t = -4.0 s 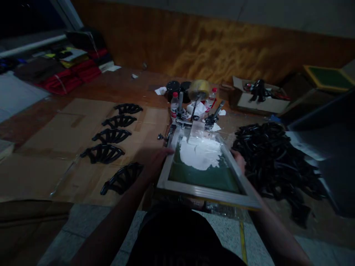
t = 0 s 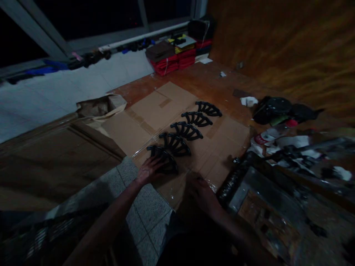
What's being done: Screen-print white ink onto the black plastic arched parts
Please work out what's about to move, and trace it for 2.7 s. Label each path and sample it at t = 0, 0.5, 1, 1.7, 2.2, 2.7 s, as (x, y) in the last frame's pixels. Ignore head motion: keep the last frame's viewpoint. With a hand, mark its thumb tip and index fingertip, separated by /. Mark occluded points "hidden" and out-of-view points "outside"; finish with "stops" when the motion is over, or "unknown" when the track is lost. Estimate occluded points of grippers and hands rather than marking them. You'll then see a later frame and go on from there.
aluminium screen-printing frame with green mesh: (327, 174) (327, 174) (327, 174) (313, 196) (256, 220) (246, 211)
ink-covered squeegee: outside outside outside outside outside (297, 240)
nested bunch of black arched parts: (163, 159) (166, 163) (171, 169) stops
black plastic arched part: hidden hidden outside (275, 236) hidden hidden
right hand: (192, 190)/(187, 182) (255, 210)/(250, 199) outside (292, 258)/(279, 234) outside/(335, 251) (287, 239)/(275, 228)

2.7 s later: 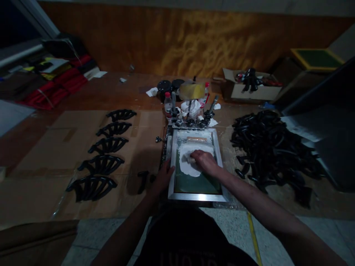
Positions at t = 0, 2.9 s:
aluminium screen-printing frame with green mesh: (196, 164) (203, 159)
ink-covered squeegee: (189, 158) (194, 131)
left hand: (173, 166)/(171, 159) (165, 154)/(171, 153)
right hand: (197, 161)/(192, 160) (224, 146)/(220, 148)

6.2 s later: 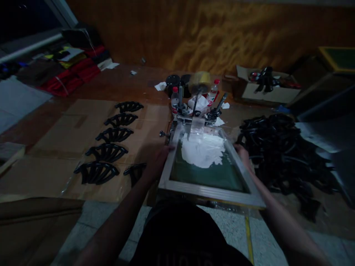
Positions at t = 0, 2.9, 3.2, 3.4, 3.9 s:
aluminium screen-printing frame with green mesh: (206, 160) (223, 122) (213, 144) (197, 163) (197, 161)
ink-covered squeegee: (197, 129) (197, 129) (197, 129) (197, 129) (194, 165)
left hand: (168, 152)/(173, 151) (162, 121)/(169, 125) (164, 122)/(176, 130) (172, 162)/(169, 155) (173, 164)/(171, 157)
right hand: (227, 142)/(225, 142) (199, 165)/(190, 159) (200, 166)/(196, 159) (220, 139)/(221, 131) (199, 170)/(193, 169)

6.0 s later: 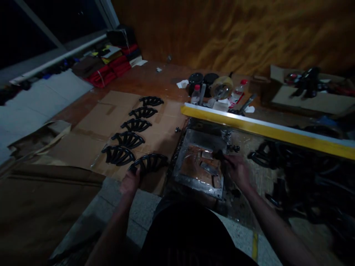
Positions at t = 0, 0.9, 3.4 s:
aluminium screen-printing frame with green mesh: (261, 129) (261, 129) (211, 165)
nested bunch of black arched parts: (150, 163) (140, 160) (174, 106)
black plastic arched part: (222, 157) (204, 160) hidden
left hand: (142, 169)/(135, 170) (154, 169)/(148, 162) (185, 153)/(185, 148)
right hand: (226, 161)/(222, 156) (171, 171)/(166, 173) (242, 145)/(243, 137)

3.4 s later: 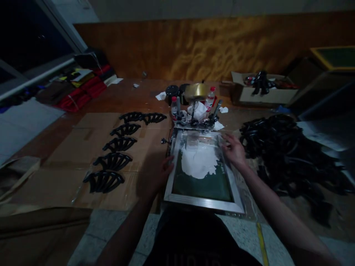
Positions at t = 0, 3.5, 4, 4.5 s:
aluminium screen-printing frame with green mesh: (202, 167) (179, 136) (179, 136) (210, 159)
black plastic arched part: hidden (263, 166) (196, 167) hidden
left hand: (172, 162)/(172, 157) (158, 161)/(154, 164) (155, 153)/(154, 156) (165, 145)/(175, 148)
right hand: (221, 143)/(221, 136) (256, 165)/(266, 166) (200, 168)/(193, 164) (223, 152)/(218, 154)

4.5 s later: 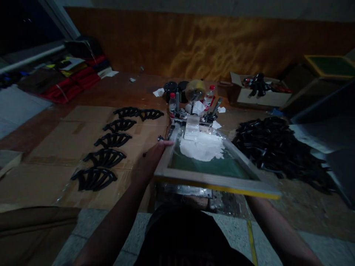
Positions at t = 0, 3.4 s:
right hand: (220, 151)/(215, 152) (218, 144)/(218, 136)

